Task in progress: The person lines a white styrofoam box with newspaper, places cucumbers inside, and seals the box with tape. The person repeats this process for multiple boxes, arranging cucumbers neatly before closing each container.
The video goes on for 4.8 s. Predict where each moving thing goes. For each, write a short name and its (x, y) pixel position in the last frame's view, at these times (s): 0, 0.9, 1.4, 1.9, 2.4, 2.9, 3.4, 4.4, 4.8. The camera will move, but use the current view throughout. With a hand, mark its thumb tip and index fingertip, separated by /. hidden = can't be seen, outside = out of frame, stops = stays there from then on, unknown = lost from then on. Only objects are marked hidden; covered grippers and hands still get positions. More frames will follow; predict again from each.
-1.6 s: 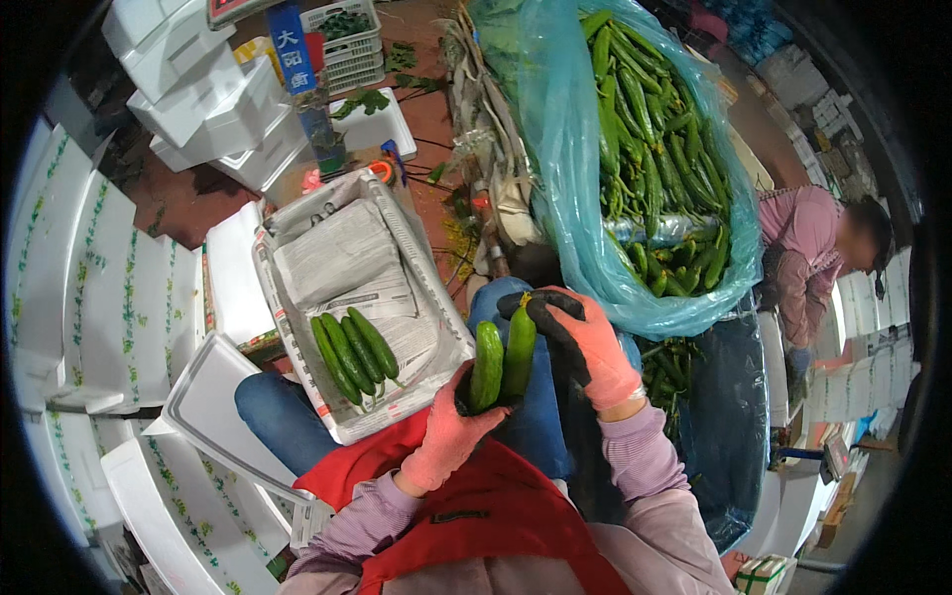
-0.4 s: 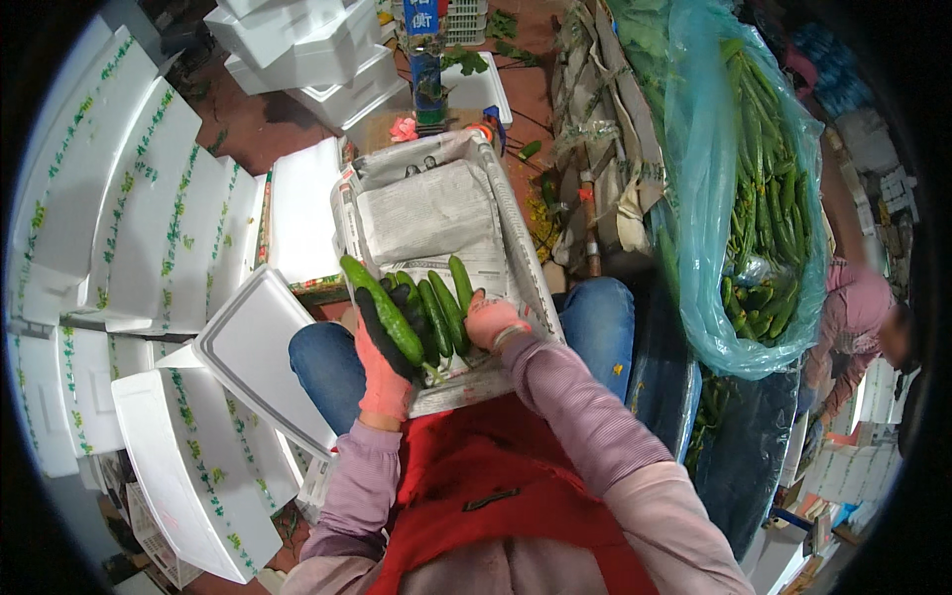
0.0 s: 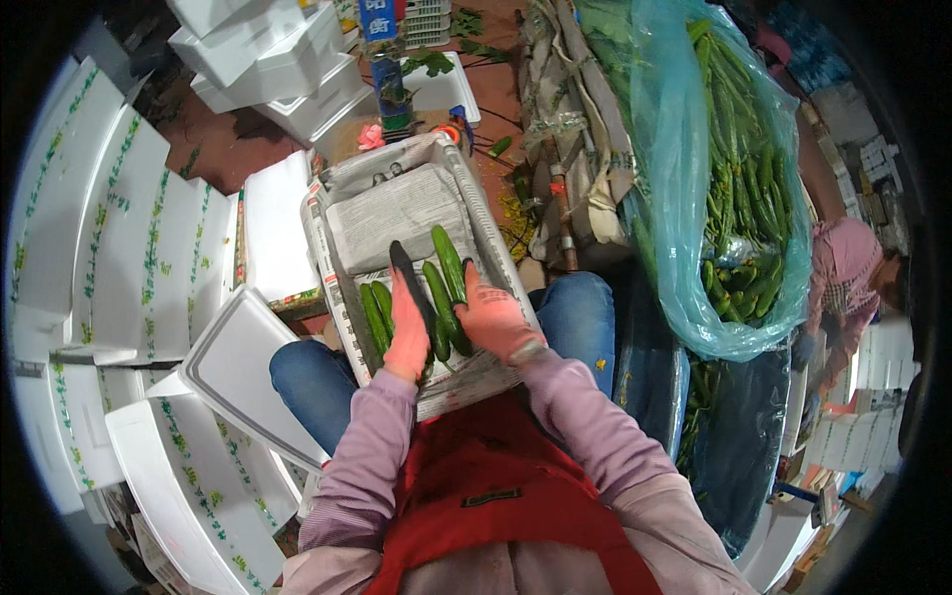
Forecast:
green cucumber: (449, 268) (457, 303) stops
green cucumber: hidden (719, 201) (616, 330) (450, 277) (467, 283) (478, 300) stops
slender curved cucumber: hidden hidden hidden hidden hidden (709, 304) (788, 285) (427, 263) (427, 258)
left hand: (416, 272)/(411, 253) (441, 283)/(423, 250) (591, 267)/(604, 234) (194, 358)/(192, 334) (447, 274)/(433, 250) (452, 299)/(432, 262) (561, 283)/(539, 223) (415, 279)/(412, 249) (414, 276)/(411, 253)
right hand: (458, 305)/(472, 264) (716, 229)/(724, 224) (603, 400)/(641, 336) (459, 324)/(469, 277) (470, 333)/(466, 318) (714, 315)/(713, 287) (823, 291)/(820, 261) (701, 371)/(698, 342) (439, 328)/(433, 290)

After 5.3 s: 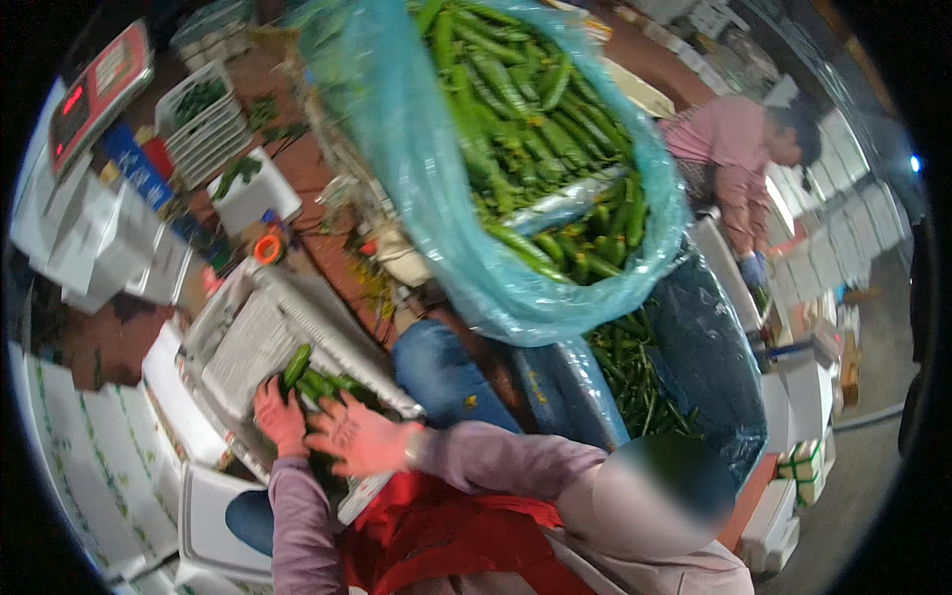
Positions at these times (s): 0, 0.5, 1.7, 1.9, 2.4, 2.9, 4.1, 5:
curved cucumber with stem: hidden (522, 247) (430, 368) (436, 377) (352, 475) (246, 535) (266, 508) (293, 450)
long green cucumber: hidden hidden (563, 200) (503, 267) (340, 413) (306, 434) (299, 445) (299, 445)
small green cucumber: hidden hidden hidden hidden hidden hidden (348, 299) (328, 247)
left hand: (291, 393)/(274, 377) (302, 391)/(274, 366) (407, 358)/(438, 328) (427, 369)/(451, 342) (321, 444)/(333, 421) (222, 537)/(227, 509) (243, 513)/(249, 486) (251, 508)/(220, 493)
right hand: (343, 464)/(321, 430) (540, 252)/(536, 218) (575, 165)/(575, 137) (507, 218)/(495, 164) (395, 450)/(362, 414) (332, 482)/(322, 452) (352, 355)/(333, 341) (326, 472)/(307, 441)

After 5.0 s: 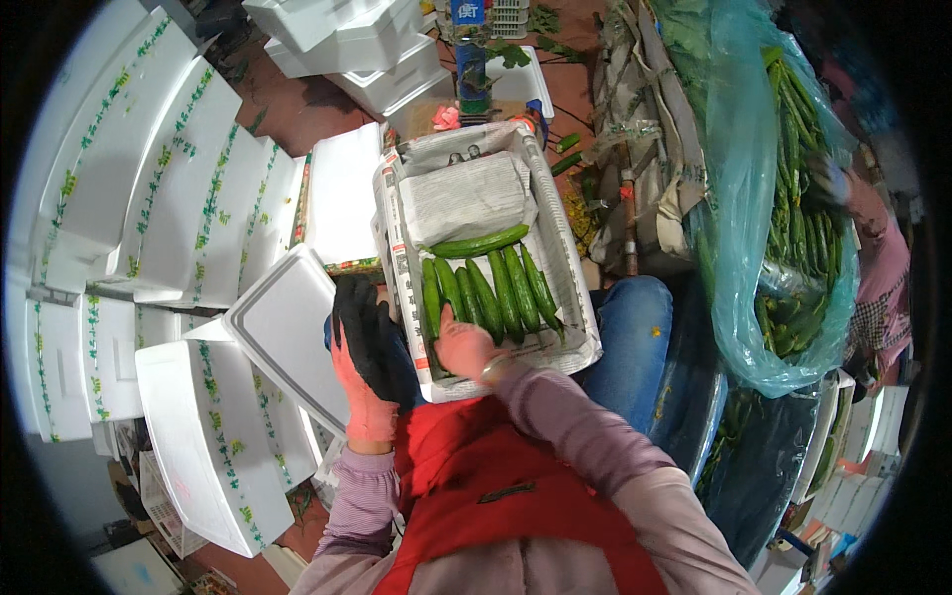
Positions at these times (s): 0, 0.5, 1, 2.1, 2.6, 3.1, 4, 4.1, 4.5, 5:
curved cucumber with stem: (431, 302) (441, 286) hidden (441, 318) stops
green cucumber: hidden hidden (759, 301) (480, 286) (477, 302) stops
large long-stemmed cucumber: hidden (752, 308) (752, 308) hidden hidden (746, 292) (802, 315) (782, 311) (701, 330) (578, 332)
green cucumber: hidden hidden hidden hidden hidden hidden (749, 308) (741, 303) (784, 307) (599, 326)
left hand: (380, 321)/(365, 286) (435, 286)/(443, 277) (525, 280)/(528, 248) (386, 291)/(359, 249) (458, 276)/(441, 255) (446, 270)/(424, 243) (764, 266)/(762, 244) (741, 251)/(746, 236) (682, 322)/(693, 303) (593, 350)/(591, 324)
right hand: (444, 341)/(448, 304) (696, 343)/(704, 311) (766, 309)/(778, 292) (481, 329)/(501, 290) (466, 366)/(467, 354) (733, 300)/(733, 284) (759, 276)/(768, 272) (744, 286)/(753, 282) (764, 363)/(780, 330) (605, 400)/(633, 342)

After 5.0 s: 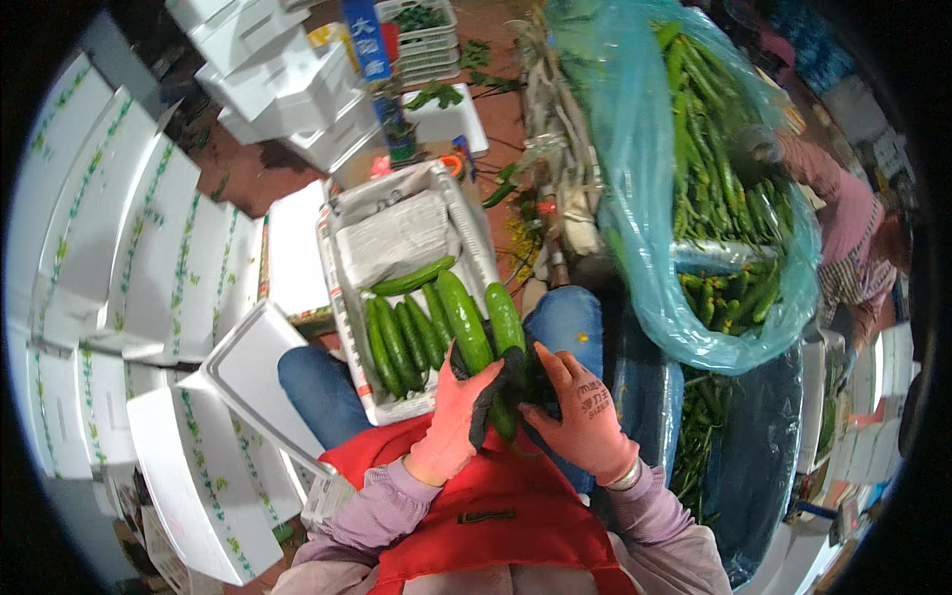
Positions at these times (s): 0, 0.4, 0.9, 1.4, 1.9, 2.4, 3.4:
large long-stemmed cucumber: (472, 339) (323, 384) (375, 331) (392, 291) (423, 286) stops
green cucumber: (507, 333) (419, 316) (425, 331) stops
left hand: (502, 356)/(501, 333) (304, 367)/(325, 354) (378, 350)/(373, 317) (438, 352)/(418, 320) (416, 339)/(390, 302) (404, 328)/(381, 297) (656, 363)/(657, 316)
right hand: (526, 403)/(541, 343) (423, 344)/(432, 316) (415, 380)/(414, 325) (440, 292)/(417, 277) (431, 291)/(427, 268) (707, 289)/(711, 277) (758, 248)/(738, 232)

